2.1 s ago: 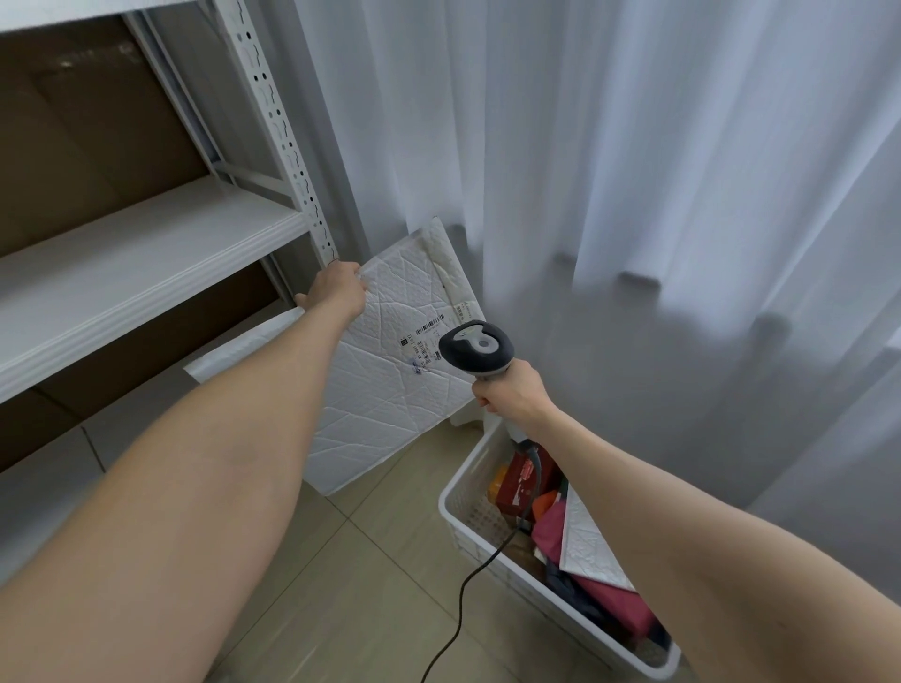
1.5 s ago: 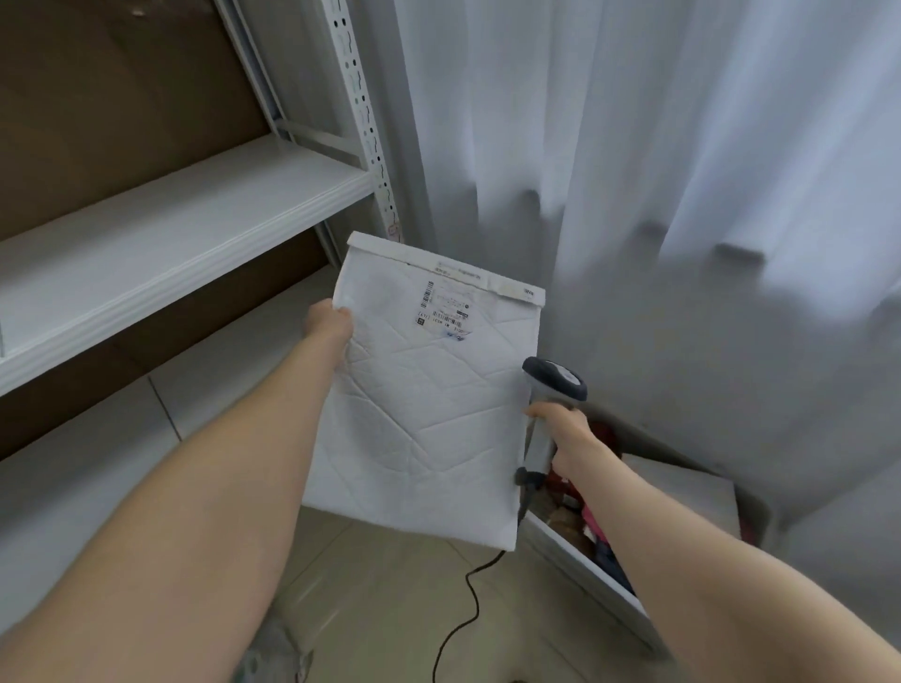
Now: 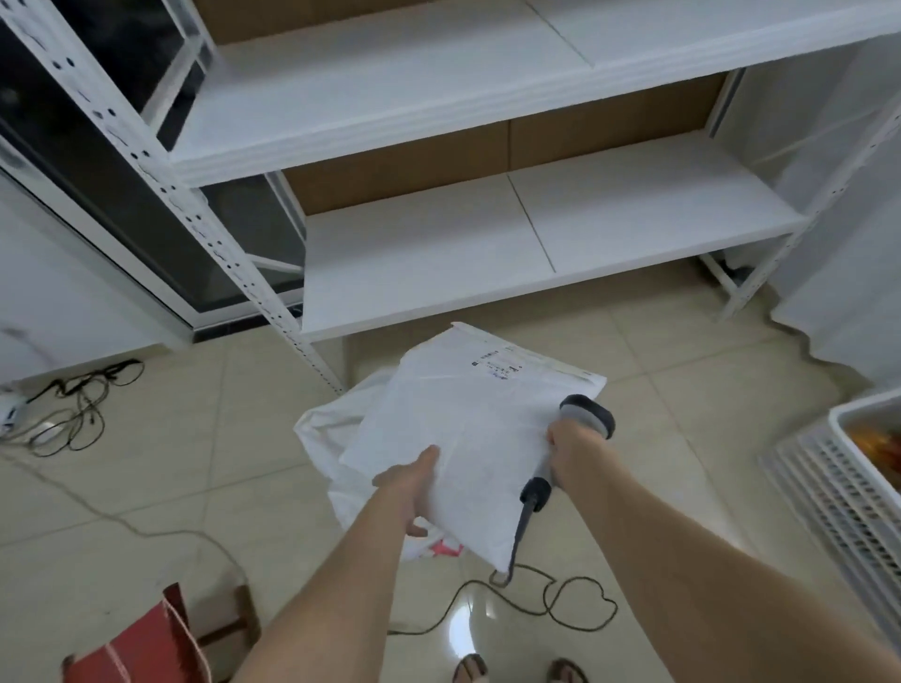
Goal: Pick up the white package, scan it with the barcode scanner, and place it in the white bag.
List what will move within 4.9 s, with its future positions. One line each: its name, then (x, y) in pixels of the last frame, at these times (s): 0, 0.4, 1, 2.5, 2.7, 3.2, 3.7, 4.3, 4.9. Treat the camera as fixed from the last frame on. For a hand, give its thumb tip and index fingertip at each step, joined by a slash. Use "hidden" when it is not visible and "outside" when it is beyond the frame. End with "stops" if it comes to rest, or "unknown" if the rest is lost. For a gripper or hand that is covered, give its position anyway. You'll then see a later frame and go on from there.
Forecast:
large white padded mailer: hidden (433, 431) (399, 430) (407, 425) (404, 423) (413, 435) (404, 429) (437, 399) (437, 399)
corded barcode scanner: hidden (517, 420) (507, 421) (485, 455) (479, 456) (511, 444) (493, 461) (460, 465) (495, 391)
white woven bag: (359, 465) (359, 465) (359, 465) (359, 465) (359, 465) (409, 417) (406, 438) (406, 436) (410, 388)

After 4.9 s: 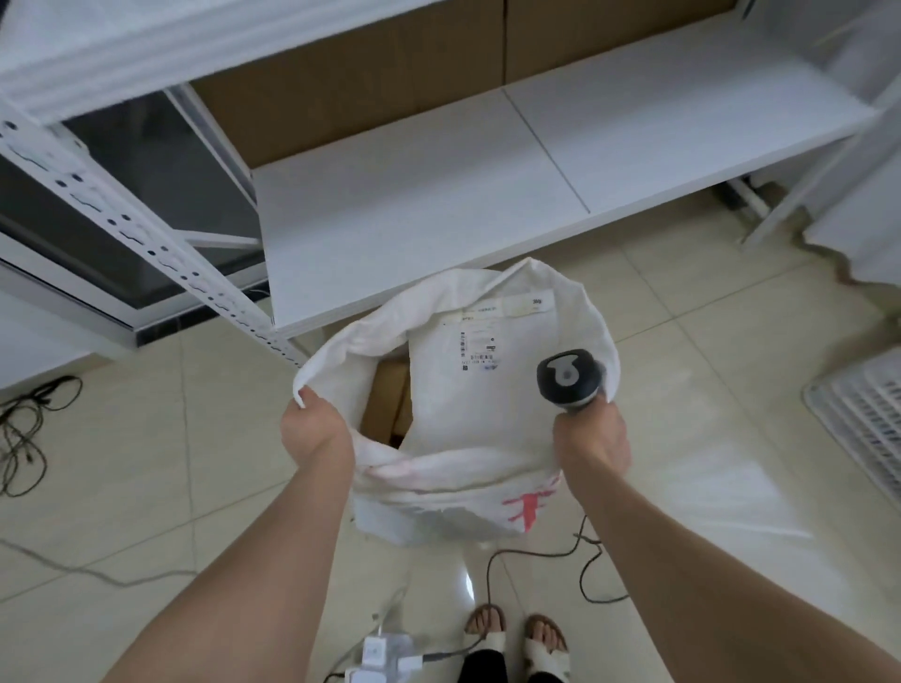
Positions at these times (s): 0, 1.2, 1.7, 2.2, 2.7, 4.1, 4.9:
corded barcode scanner: (572, 389) (578, 448) (655, 443) outside outside outside outside
white woven bag: (455, 401) (477, 433) (481, 420) stops
left hand: (296, 394)/(302, 404) (439, 434)/(415, 405) (522, 408)/(496, 375) (889, 326)/(854, 279) outside outside outside
right hand: (579, 426)/(578, 410) (566, 471)/(572, 471) (630, 461)/(631, 462) outside outside outside outside

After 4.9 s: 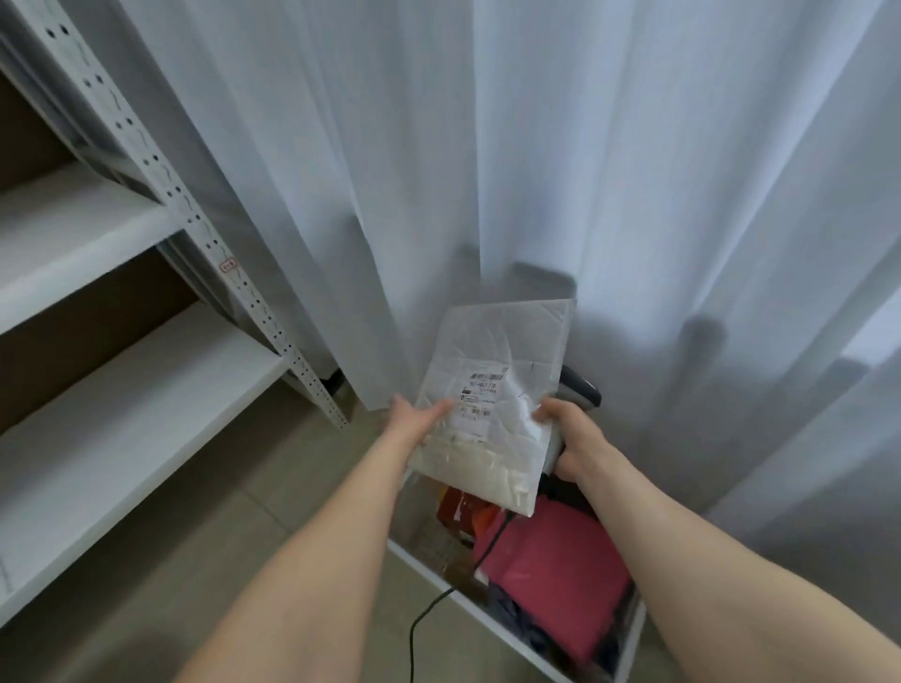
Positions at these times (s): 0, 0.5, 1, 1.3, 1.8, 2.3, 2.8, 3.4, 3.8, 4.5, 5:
small white padded mailer: (493, 399) (381, 357) (304, 322) (277, 315) (253, 318) (244, 322) (252, 324) (247, 326) (131, 440) outside outside
corded barcode scanner: (572, 397) (509, 366) (367, 370) (345, 365) (325, 368) (314, 375) (306, 354) (308, 355) (270, 438) outside outside
left hand: (458, 398)/(396, 395) (318, 391)/(297, 393) (246, 355)/(237, 363) (223, 349)/(201, 360) (201, 352)/(183, 364) (196, 358)/(179, 366) (203, 359)/(186, 366) (201, 358)/(178, 365) (86, 472)/(70, 475) outside outside
right hand: (528, 426)/(522, 407) (475, 380)/(486, 371) (343, 393)/(344, 387) (324, 385)/(325, 382) (303, 389)/(304, 385) (292, 395)/(294, 386) (283, 372)/(283, 372) (283, 373)/(285, 371) (241, 465)/(256, 457) outside outside

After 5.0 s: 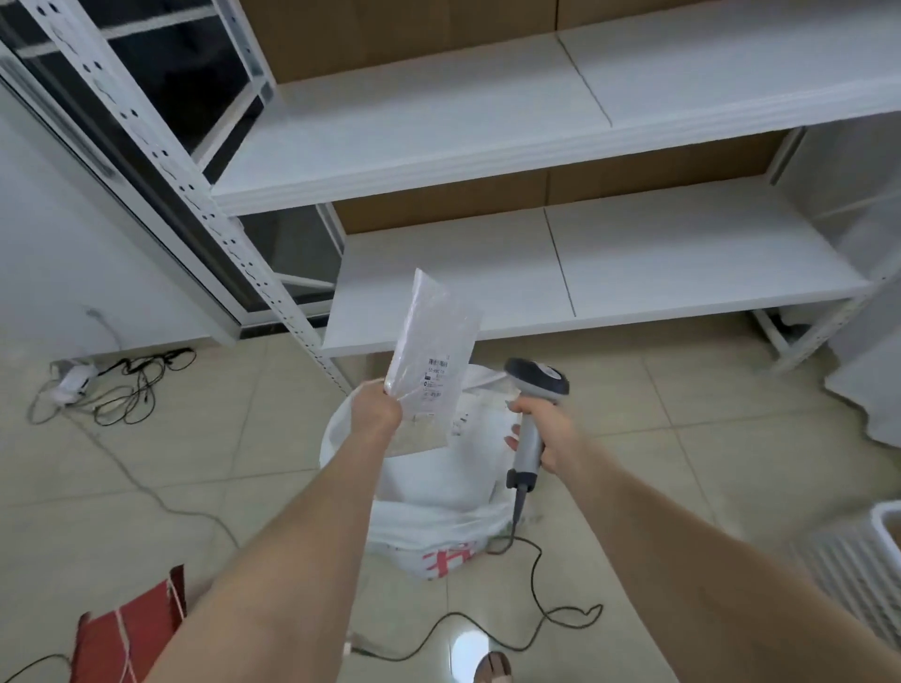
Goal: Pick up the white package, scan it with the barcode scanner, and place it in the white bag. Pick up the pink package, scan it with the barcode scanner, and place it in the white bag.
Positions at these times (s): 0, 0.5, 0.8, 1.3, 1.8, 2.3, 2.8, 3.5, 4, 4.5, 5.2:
small white padded mailer: (429, 363) (446, 431) (444, 451) (462, 429) hidden hidden hidden hidden hidden hidden hidden
corded barcode scanner: (534, 401) (505, 425) (502, 437) (612, 421) outside outside outside outside outside outside hidden
left hand: (381, 403)/(393, 396) (400, 447)/(402, 442) (397, 461)/(387, 442) (528, 391)/(523, 374) outside outside outside outside outside outside outside
right hand: (504, 411)/(514, 409) (484, 435)/(490, 432) (482, 446)/(487, 443) (583, 426)/(591, 420) outside outside outside outside outside outside outside

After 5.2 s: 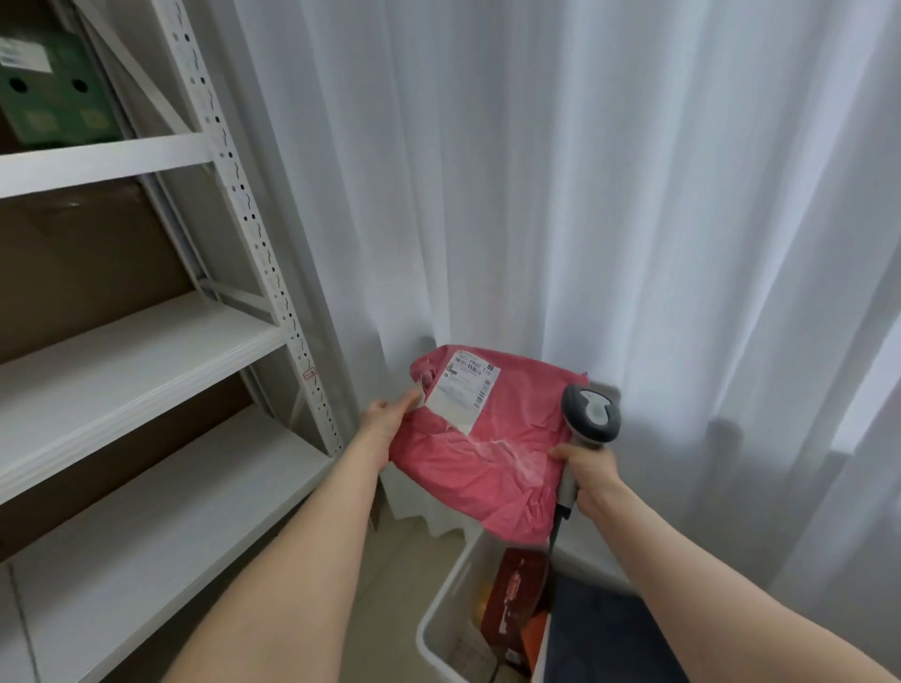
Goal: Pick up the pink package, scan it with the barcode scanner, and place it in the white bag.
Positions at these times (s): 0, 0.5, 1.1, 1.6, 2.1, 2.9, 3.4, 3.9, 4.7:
pink package: (490, 437) (488, 435) (493, 452) (489, 452) (475, 440) (459, 448) (455, 452) (450, 454) (368, 538)
corded barcode scanner: (586, 430) (592, 429) (613, 435) (621, 434) (531, 430) (496, 437) (487, 439) (474, 437) (457, 506)
left hand: (425, 386)/(405, 404) (451, 418)/(442, 417) (410, 410)/(418, 417) (451, 448)/(445, 443) (448, 458)/(439, 454) (432, 467)/(424, 463) (426, 468)/(416, 464) (421, 468)/(411, 466) (339, 526)/(339, 525)
right hand: (546, 458)/(557, 441) (545, 444)/(563, 428) (569, 462)/(585, 446) (594, 459)/(603, 454) (508, 443)/(508, 445) (475, 457)/(474, 455) (465, 456)/(466, 455) (456, 455)/(454, 453) (433, 528)/(440, 520)

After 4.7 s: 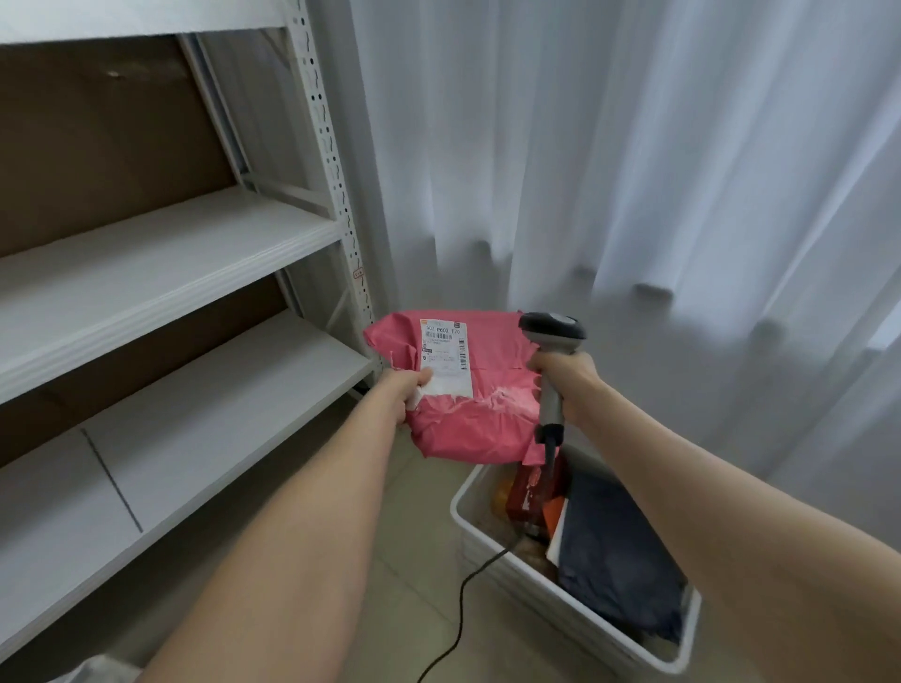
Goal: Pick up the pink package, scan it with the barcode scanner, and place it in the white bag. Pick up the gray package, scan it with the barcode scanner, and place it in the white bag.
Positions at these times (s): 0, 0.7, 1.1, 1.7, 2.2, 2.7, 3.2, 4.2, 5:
pink package: (465, 383) (174, 640) outside outside outside outside outside hidden hidden
corded barcode scanner: (552, 355) (349, 577) outside outside outside outside outside (627, 480) (627, 520)
left hand: (434, 376)/(428, 380) (112, 647)/(108, 649) outside outside outside outside (151, 674)/(174, 649) (557, 463)/(552, 457) (594, 517)/(565, 514)
right hand: (528, 372)/(536, 365) (314, 621)/(331, 610) outside outside outside outside outside (601, 471)/(604, 475) (608, 516)/(612, 525)

